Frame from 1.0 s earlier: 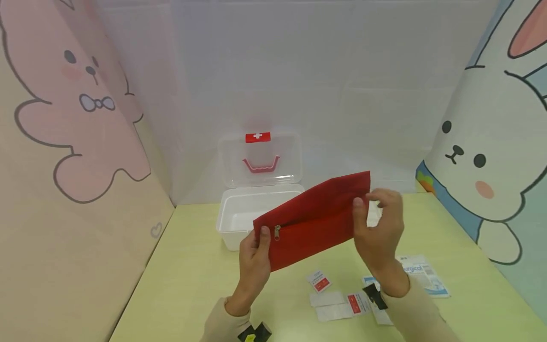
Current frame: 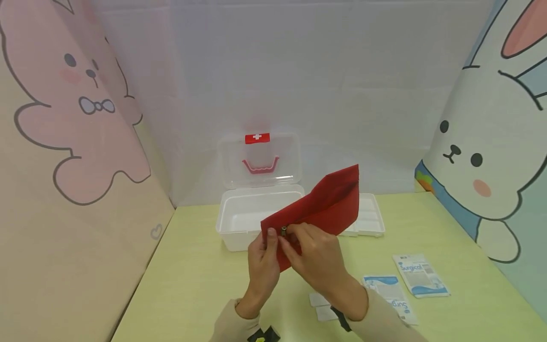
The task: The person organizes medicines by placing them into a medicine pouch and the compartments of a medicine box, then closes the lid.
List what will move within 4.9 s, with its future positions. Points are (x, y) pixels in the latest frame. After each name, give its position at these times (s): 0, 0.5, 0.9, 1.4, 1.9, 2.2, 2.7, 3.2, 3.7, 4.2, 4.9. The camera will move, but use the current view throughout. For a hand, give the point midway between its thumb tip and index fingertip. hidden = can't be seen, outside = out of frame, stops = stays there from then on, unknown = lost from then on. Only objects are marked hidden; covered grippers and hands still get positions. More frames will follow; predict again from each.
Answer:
red zippered pouch: (313, 217) (314, 218) (317, 219) (320, 222) (312, 223) (308, 226) (307, 229) (299, 232) (298, 235) (296, 237) (295, 239)
left hand: (281, 229) (282, 230) (282, 230) (284, 232) (280, 232) (278, 232) (275, 233) (264, 232) (257, 234) (253, 235) (252, 236)
right hand: (282, 239) (286, 237) (286, 236) (289, 234) (302, 232) (307, 231) (317, 227) (340, 216) (357, 213) (357, 214) (353, 210)

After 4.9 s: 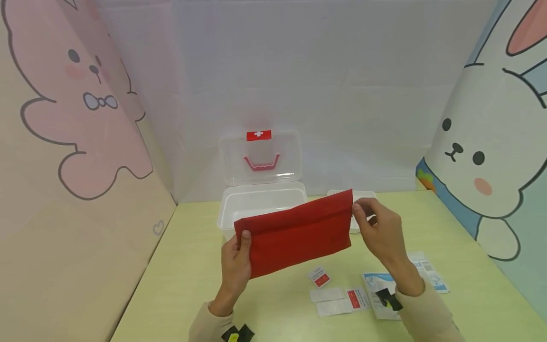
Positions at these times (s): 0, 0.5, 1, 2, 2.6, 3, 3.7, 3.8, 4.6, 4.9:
red zippered pouch: (296, 236) (289, 234) (279, 224) (263, 189) (260, 198) (261, 206) (263, 212) stops
left hand: (254, 232) (244, 227) (233, 213) (220, 177) (222, 187) (224, 199) (227, 204) (228, 205) (229, 201) (229, 200)
right hand: (353, 207) (338, 211) (327, 203) (305, 173) (296, 183) (296, 192) (296, 202) (296, 202) (298, 197) (298, 196)

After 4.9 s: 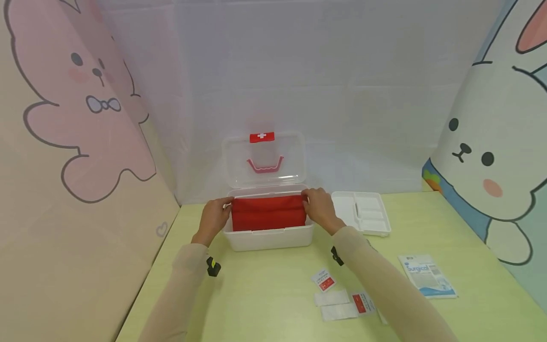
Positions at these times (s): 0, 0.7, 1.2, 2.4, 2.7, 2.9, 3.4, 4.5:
left hand: (232, 202) (229, 201) (223, 202) (283, 197) (314, 204) (330, 215) (337, 223) (334, 223)
right hand: (302, 198) (303, 195) (306, 200) (359, 200) (374, 203) (381, 207) (386, 215) (390, 227)

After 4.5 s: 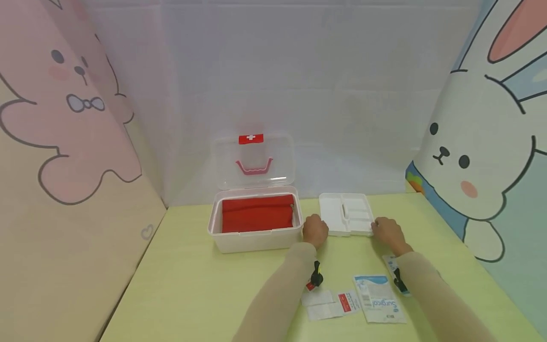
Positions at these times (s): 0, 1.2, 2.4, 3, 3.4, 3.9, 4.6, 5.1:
white compartment tray: (346, 214) (356, 202) (336, 201) (311, 218) (296, 239) (280, 263) (268, 288) (267, 294)
left hand: (321, 224) (329, 214) (297, 218) (273, 230) (256, 253) (241, 279) (231, 303) (231, 309)
right hand: (375, 227) (390, 209) (374, 207) (350, 226) (332, 247) (313, 271) (298, 298) (296, 306)

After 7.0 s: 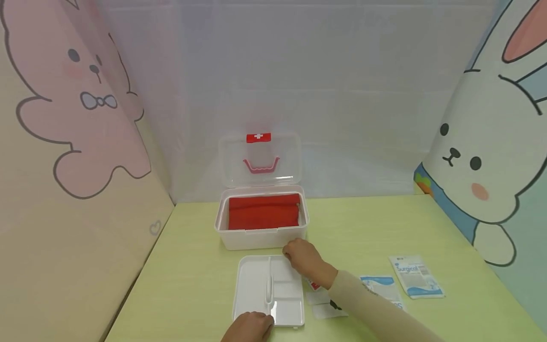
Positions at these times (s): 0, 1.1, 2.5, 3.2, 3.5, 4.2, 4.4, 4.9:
white compartment tray: (269, 290) (263, 287) (269, 281) (270, 280) (270, 280) (271, 277) stops
small red and white wipe packet: (314, 284) (314, 284) (314, 284) (314, 284) (313, 279) (316, 278) (317, 278) (320, 262)
left hand: (265, 331) (244, 311) (241, 282) (242, 281) (242, 281) (242, 278) stops
right hand: (286, 257) (300, 271) (302, 299) (314, 272) (314, 273) (317, 275) (318, 272) (322, 254)

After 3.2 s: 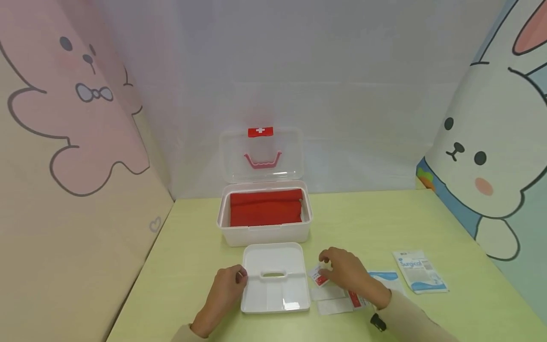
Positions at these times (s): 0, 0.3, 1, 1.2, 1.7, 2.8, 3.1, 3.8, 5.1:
small red and white wipe packet: (319, 276) (319, 276) (321, 275) (322, 275) (326, 260) (275, 267) (266, 279) (259, 295) (259, 295)
right hand: (319, 269) (319, 270) (321, 271) (323, 269) (326, 251) (278, 260) (268, 271) (263, 284) (276, 267)

